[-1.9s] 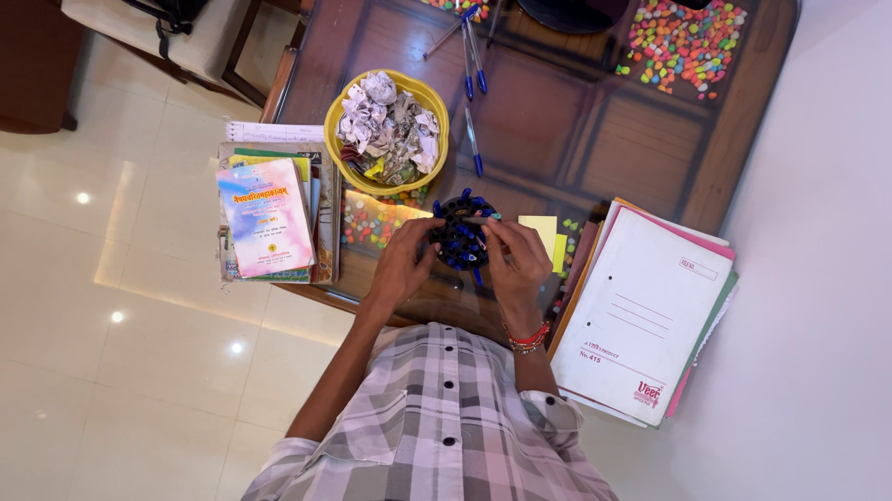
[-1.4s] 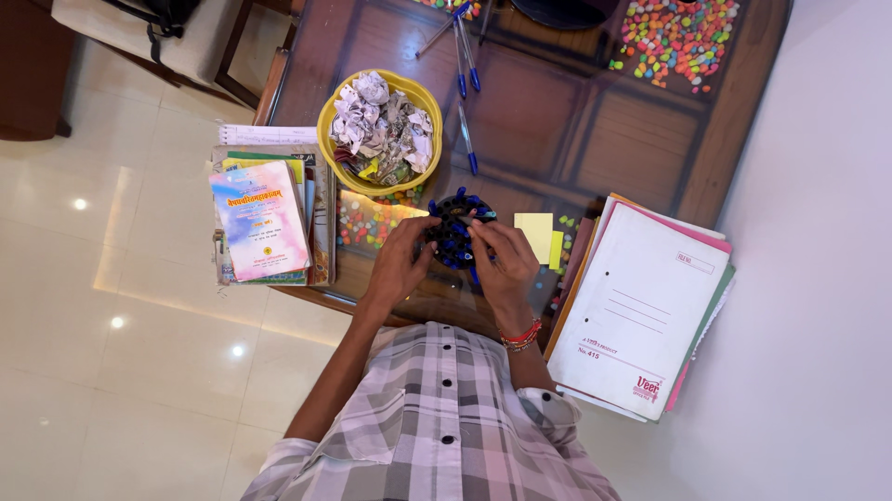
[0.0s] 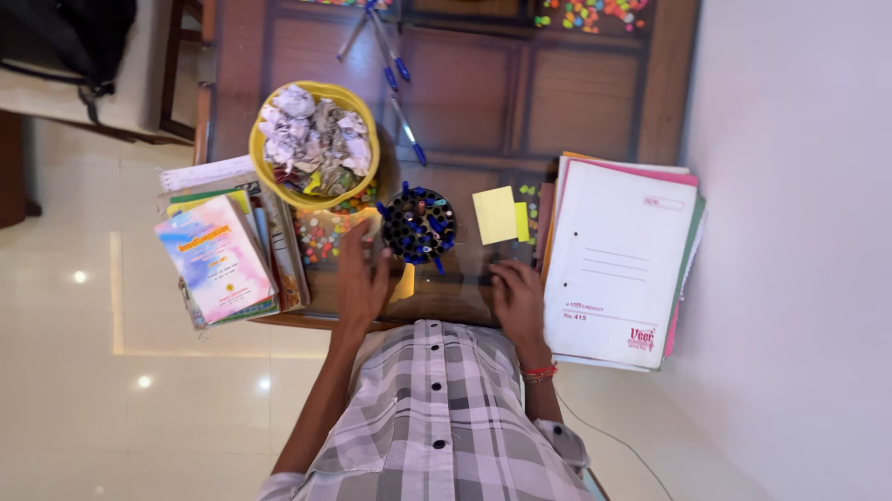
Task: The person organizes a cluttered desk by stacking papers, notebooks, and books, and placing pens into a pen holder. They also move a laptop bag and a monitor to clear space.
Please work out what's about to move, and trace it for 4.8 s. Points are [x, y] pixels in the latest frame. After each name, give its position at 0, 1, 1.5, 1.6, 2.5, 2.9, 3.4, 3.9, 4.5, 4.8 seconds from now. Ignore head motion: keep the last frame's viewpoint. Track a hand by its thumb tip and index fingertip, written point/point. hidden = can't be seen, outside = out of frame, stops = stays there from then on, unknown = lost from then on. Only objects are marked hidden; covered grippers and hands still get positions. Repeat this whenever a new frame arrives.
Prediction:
blue-capped ballpoint pen: [408, 132] [408, 132] [408, 132] [408, 132] [408, 132] [408, 132] [341, 144] [250, 160] [348, 233] hidden
blue-capped ballpoint pen: [390, 46] [390, 46] [390, 46] [390, 46] [390, 46] [390, 46] [390, 46] [384, 91] [471, 162] [445, 209]
left hand: [384, 252]/[370, 225] [499, 335]/[517, 317] [359, 278]/[327, 224] [364, 277]/[317, 216] [331, 242]/[338, 230] [402, 176]/[416, 165] [405, 169]/[415, 160] [283, 168]/[267, 152] [356, 243]/[354, 225] [368, 246]/[371, 230]
right hand: [498, 280]/[494, 266] [562, 274]/[576, 258] [404, 297]/[421, 215] [388, 299]/[403, 210] [384, 298]/[388, 233] [433, 237]/[424, 206] [378, 52]/[384, 42] [409, 124]/[418, 121] [515, 178]/[531, 167] [466, 214]/[479, 203]

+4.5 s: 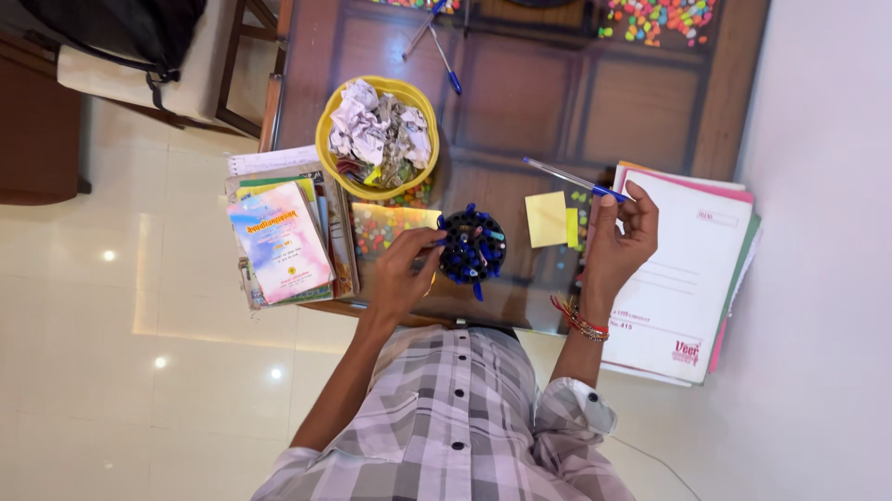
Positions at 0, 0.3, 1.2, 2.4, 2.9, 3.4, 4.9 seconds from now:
blue-capped ballpoint pen: [574, 180] [550, 223] [480, 234] hidden hidden hidden hidden
blue-capped ballpoint pen: [445, 61] [445, 61] [445, 61] [445, 61] [446, 91] [501, 163] [464, 232]
blue-capped ballpoint pen: [424, 29] [424, 29] [424, 29] [424, 29] [403, 29] outside [443, 226]
left hand: [439, 248]/[440, 231] [447, 251]/[452, 236] [393, 266]/[405, 249] [382, 84]/[387, 72] [389, 59]/[382, 37] [408, 32]/[399, 24] [445, 236]/[441, 226]
right hand: [605, 195]/[622, 185] [553, 228]/[568, 218] [475, 237]/[476, 228] [451, 107]/[457, 92] [466, 106]/[472, 100] [524, 170]/[530, 156] [477, 244]/[461, 229]

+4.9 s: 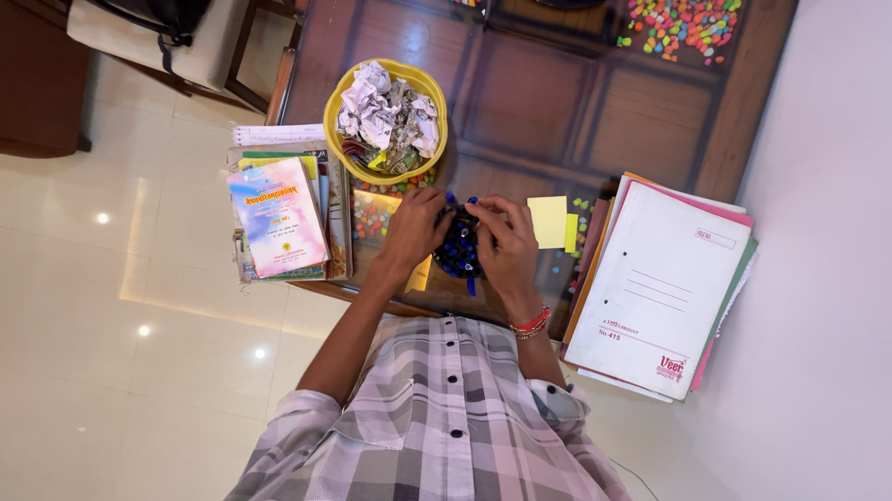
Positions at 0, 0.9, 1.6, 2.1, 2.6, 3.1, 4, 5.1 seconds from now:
left hand: [450, 213]/[447, 203] [443, 223]/[441, 174] [225, 284]/[189, 246] [105, 280]/[74, 249] [37, 130]/[28, 95] outside outside outside
right hand: [482, 220]/[469, 203] [471, 231]/[459, 218] [353, 259]/[333, 247] [197, 248]/[176, 238] [99, 159]/[80, 136] [168, 41]/[163, 13] outside outside

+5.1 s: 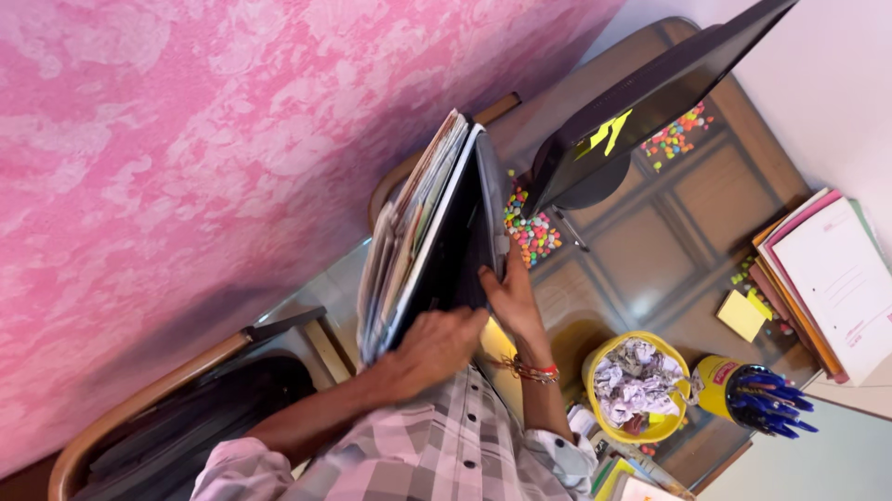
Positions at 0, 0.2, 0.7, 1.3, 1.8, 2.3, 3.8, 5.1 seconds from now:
gray laptop bag with papers: [446, 244] [475, 249] [500, 270] [497, 249] [493, 265] [505, 274] [399, 281] [541, 483]
left hand: [475, 335]/[474, 332] [498, 357]/[500, 345] [510, 291]/[508, 237] [477, 228]/[475, 200] [483, 232]/[482, 232] [478, 255]/[474, 247] [395, 322]/[389, 300] outside
right hand: [482, 267]/[504, 227] [508, 284]/[519, 243] [536, 301]/[551, 272] [501, 256]/[557, 219] [511, 239]/[546, 195] [497, 279]/[507, 227] [401, 421]/[450, 350] outside

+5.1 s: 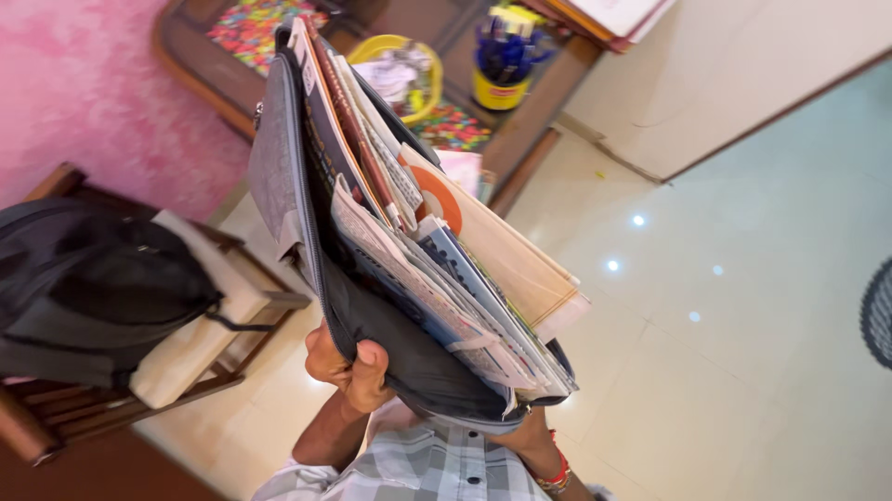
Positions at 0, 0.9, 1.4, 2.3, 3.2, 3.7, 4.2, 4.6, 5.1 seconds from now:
gray laptop bag with papers: [390, 257] [613, 15] outside outside outside outside outside outside outside
stack of file folders with white cover: [613, 17] [613, 17] [613, 17] [613, 17] [613, 17] [613, 17] [613, 17] [613, 17] outside
left hand: [377, 338]/[379, 326] outside outside outside outside outside outside outside [668, 28]/[626, 32]
right hand: [472, 415]/[501, 365] [740, 61]/[715, 48] outside outside outside outside outside outside outside

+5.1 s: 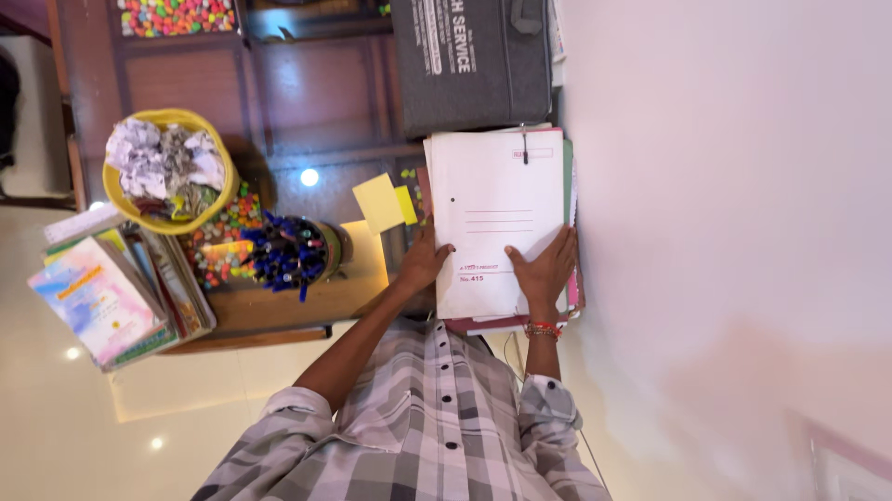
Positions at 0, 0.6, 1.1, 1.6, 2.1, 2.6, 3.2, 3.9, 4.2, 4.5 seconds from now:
stack of file folders with white cover: [502, 227] [500, 212] [497, 219] [523, 239] stops
stack of small books with pastel cover: [95, 299] [95, 299] [95, 299] [95, 299] [106, 303] [106, 318] [144, 326] [194, 213] [283, 118] [307, 132]
left hand: [450, 248]/[427, 215] [425, 269]/[409, 230] [239, 331]/[237, 319] [89, 318]/[55, 336] [114, 332]/[87, 314] [117, 341]/[70, 327] [138, 337]/[146, 347] [162, 240]/[95, 178] [269, 123]/[241, 78] [293, 138]/[272, 97]
right hand: [506, 249]/[570, 227] [506, 254]/[557, 224] [507, 270]/[519, 255] [241, 317]/[236, 309] [142, 327]/[153, 294] [137, 340]/[151, 299] [158, 352]/[159, 329] [224, 250]/[248, 205] [284, 148]/[297, 127] [305, 152]/[321, 128]

